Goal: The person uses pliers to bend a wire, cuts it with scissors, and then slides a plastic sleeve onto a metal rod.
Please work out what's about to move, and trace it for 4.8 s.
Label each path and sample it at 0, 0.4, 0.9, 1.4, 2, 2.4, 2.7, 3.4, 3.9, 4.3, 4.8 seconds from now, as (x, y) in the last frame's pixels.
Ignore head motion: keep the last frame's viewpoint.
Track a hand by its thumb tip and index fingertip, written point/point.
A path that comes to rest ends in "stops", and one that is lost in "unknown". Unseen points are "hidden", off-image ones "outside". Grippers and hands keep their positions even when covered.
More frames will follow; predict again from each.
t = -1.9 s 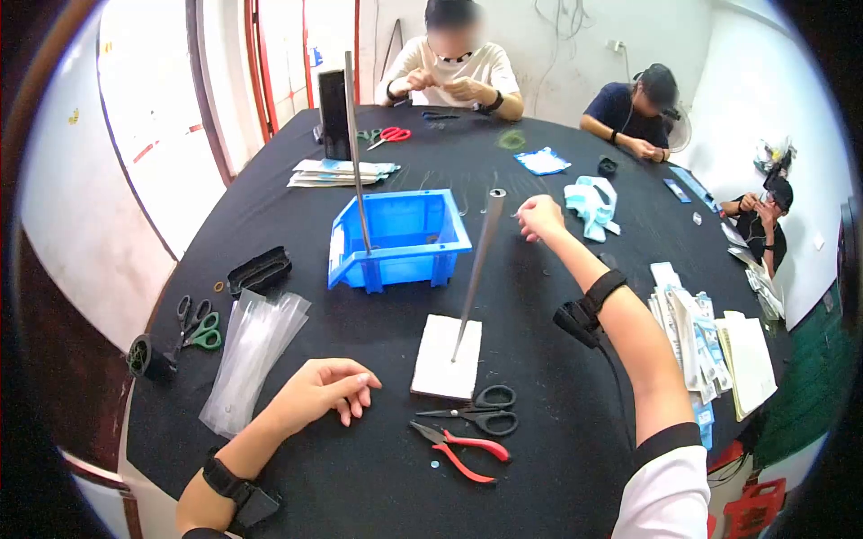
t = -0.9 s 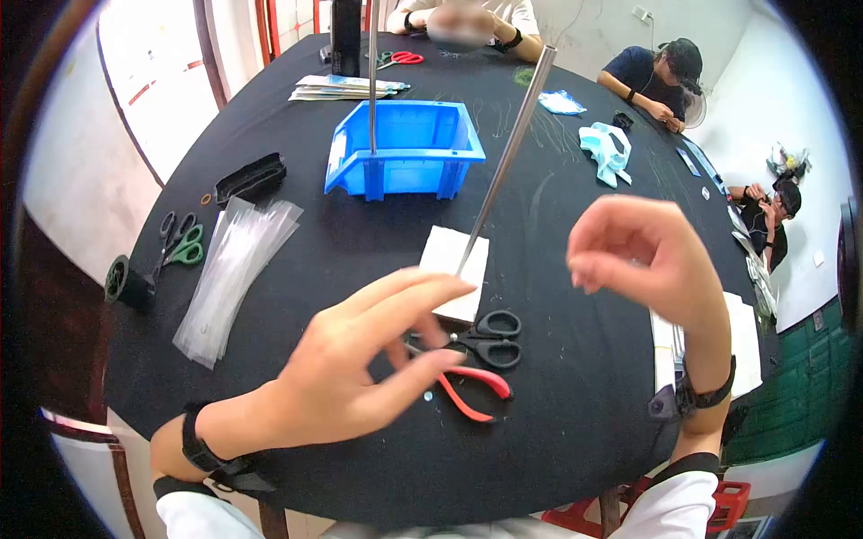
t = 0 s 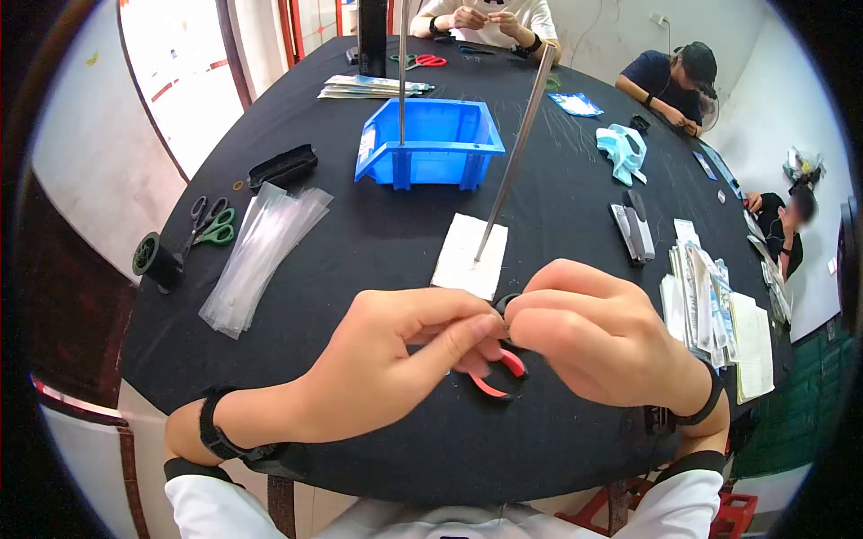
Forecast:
red-handled needle-nose pliers: (491, 369) (491, 369) (491, 369) (466, 349) (499, 314) (491, 324) (496, 327) (498, 328) (492, 340) (487, 349) (485, 354)
thin green wire with hook: (503, 321) (487, 326) (466, 327) (441, 295) (432, 294) (434, 305) (439, 307) (441, 309) (439, 307) (445, 324) (445, 328)
left hand: (485, 328)/(496, 334) (477, 334)/(494, 339) (459, 334)/(475, 342) (426, 303)/(441, 313) (421, 300)/(438, 313) (425, 307)/(442, 315) (428, 311)/(445, 318) (431, 307)/(440, 315) (423, 314)/(432, 315) (433, 333)/(434, 335) (438, 334)/(440, 334)
right hand: (522, 364)/(512, 330) (507, 335)/(498, 323) (494, 343)/(484, 322) (474, 387)/(484, 361) (509, 339)/(506, 313) (508, 345)/(508, 326) (497, 350)/(505, 335) (502, 347)/(511, 332) (488, 369)/(479, 349) (482, 377)/(484, 359) (481, 380)/(481, 367)

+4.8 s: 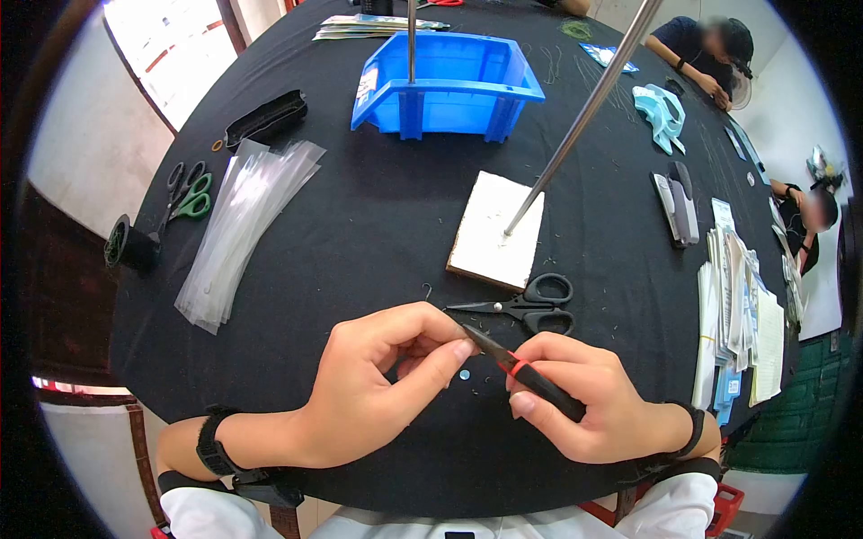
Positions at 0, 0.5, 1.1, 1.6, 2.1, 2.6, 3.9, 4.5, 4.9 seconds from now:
thin green wire with hook: (471, 338) (473, 343) (477, 356) (476, 346) (472, 338) (470, 342) (466, 339) (465, 347) (464, 357)
left hand: (461, 351)/(464, 348) (458, 357)/(462, 358) (457, 368)/(462, 369) (451, 360)/(453, 360) (460, 342)/(465, 352) (452, 355)/(455, 356) (451, 351)/(454, 345) (453, 350)/(465, 361) (457, 358)/(456, 369)
right hand: (514, 407)/(513, 386) (515, 407)/(509, 397) (512, 407)/(513, 392) (523, 395)/(510, 399) (511, 394)/(514, 363) (516, 394)/(502, 389) (517, 401)/(510, 398) (504, 403)/(513, 379) (501, 405)/(521, 376)

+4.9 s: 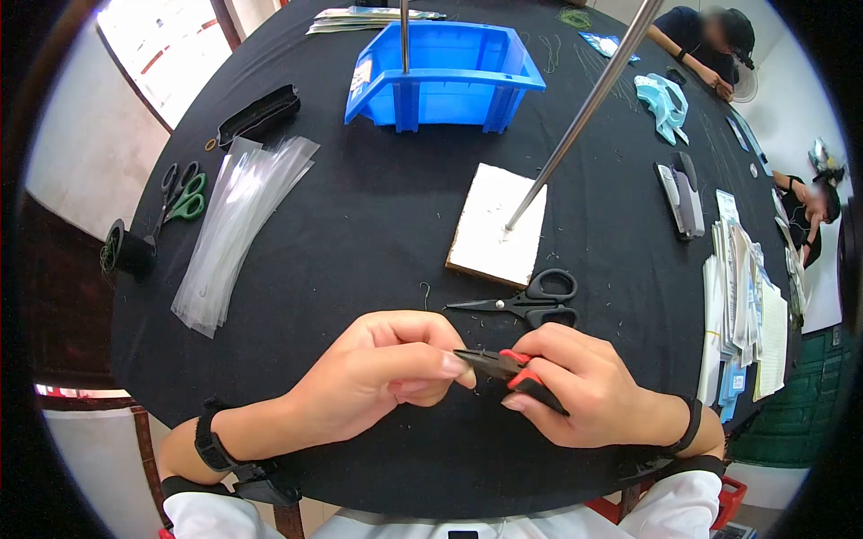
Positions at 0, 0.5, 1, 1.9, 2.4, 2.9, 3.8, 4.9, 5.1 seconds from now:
red-handled needle-nose pliers: (518, 371) (525, 348) (532, 336) (535, 338) (537, 353) (536, 346) (532, 349) stops
thin green wire with hook: (465, 360) (451, 322) (460, 327) (462, 326) (468, 337) (471, 336) (466, 336) (461, 334) (459, 336)
left hand: (457, 363)/(456, 374) (436, 325)/(447, 337) (443, 329)/(463, 344) (444, 330)/(464, 344) (454, 345)/(470, 349) (454, 346)/(469, 351) (453, 351)/(470, 346) (451, 343)/(464, 350) (451, 340)/(459, 349)
right hand: (504, 408)/(524, 378) (521, 390)/(528, 362) (541, 364)/(540, 336) (537, 367)/(543, 338) (519, 386)/(542, 365) (520, 379)/(544, 367) (515, 379)/(540, 368) (515, 375)/(547, 362) (514, 373)/(543, 357)

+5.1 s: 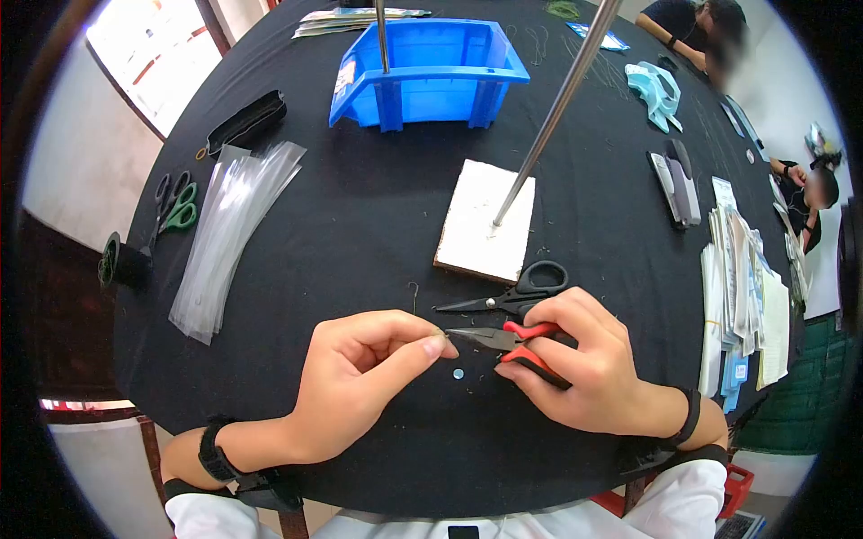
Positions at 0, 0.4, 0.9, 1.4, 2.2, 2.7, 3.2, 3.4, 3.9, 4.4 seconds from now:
red-handled needle-nose pliers: (516, 344) (523, 350) (508, 376) (508, 384) (514, 373) (510, 378) (518, 365) (530, 352) (527, 383) (531, 362)
thin green wire with hook: (446, 336) (438, 322) (454, 349) (458, 356) (461, 347) (454, 348) (450, 344) (464, 356) (478, 388) (454, 341)
left hand: (435, 341)/(445, 350) (421, 335)/(434, 335) (438, 362)/(441, 353) (442, 367)/(444, 360) (441, 363)/(448, 351) (436, 362)/(438, 355) (438, 362)/(441, 352) (445, 374)/(454, 366) (466, 400)/(472, 388) (430, 357)/(436, 348)
right hand: (505, 371)/(533, 355) (512, 390)/(511, 368) (501, 416)/(492, 397) (500, 414)/(503, 406) (504, 405)/(506, 395) (502, 412)/(504, 393) (507, 399)/(508, 381) (510, 386)/(511, 365) (510, 404)/(516, 380) (512, 396)/(509, 368)

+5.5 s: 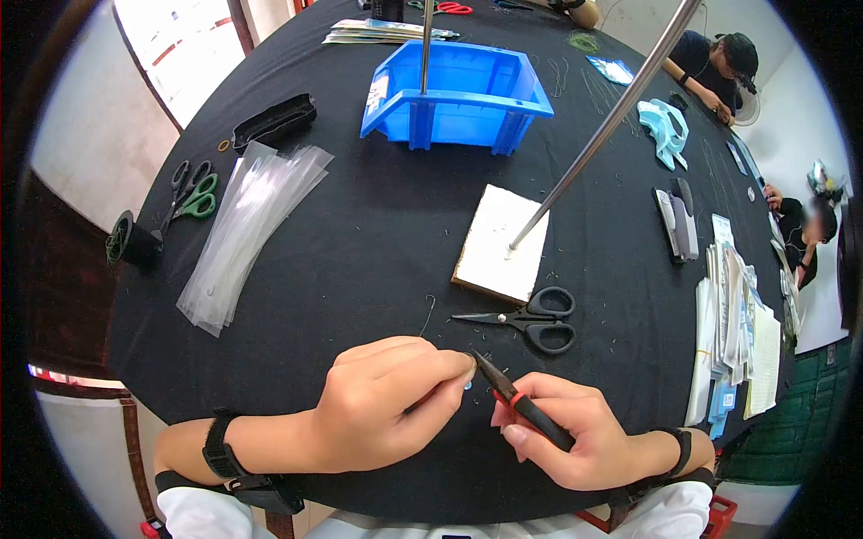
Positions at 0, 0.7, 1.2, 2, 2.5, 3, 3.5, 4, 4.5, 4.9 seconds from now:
red-handled needle-nose pliers: (515, 399) (516, 395) (514, 394) (519, 380) (530, 353) (526, 361) stops
thin green wire with hook: (475, 358) (473, 357) (472, 359) (481, 350) (467, 334) (467, 338) stops
left hand: (458, 370)/(466, 366) (463, 373)/(468, 368) (461, 371)/(461, 368) (464, 364)/(465, 354) (449, 344)/(455, 341) (457, 345)/(460, 347) stops
right hand: (511, 433)/(503, 433) (510, 431)/(512, 426) (505, 425)/(508, 420) (510, 411)/(509, 398) (514, 392)/(528, 363) (512, 395)/(531, 371) (513, 397)/(529, 374) (513, 395)/(532, 369) (514, 401)/(532, 379) (516, 391)/(529, 362)

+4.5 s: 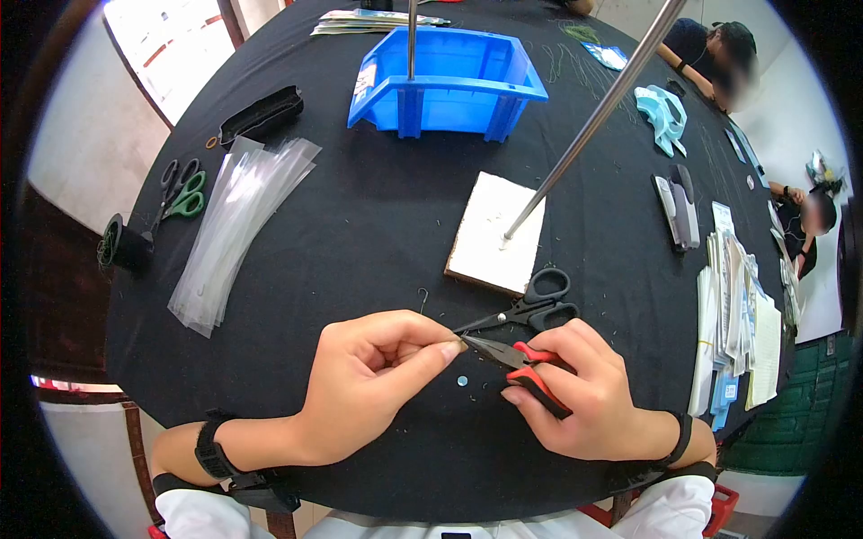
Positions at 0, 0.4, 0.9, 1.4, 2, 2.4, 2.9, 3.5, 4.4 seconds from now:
left hand: (447, 353)/(450, 351) (448, 348)/(450, 346) (450, 349)/(455, 347) (457, 354)/(464, 357) (459, 356)/(467, 365) (461, 350)/(475, 355) (457, 363)/(467, 363) (452, 356)/(456, 351) (449, 348)/(446, 348)
right hand: (512, 398)/(530, 375) (513, 387)/(526, 357) (513, 388)/(531, 366) (511, 396)/(541, 385) (506, 398)/(534, 387) (507, 402)/(521, 388) (509, 408)/(512, 395) (510, 402)/(520, 402) (507, 397)/(531, 381)

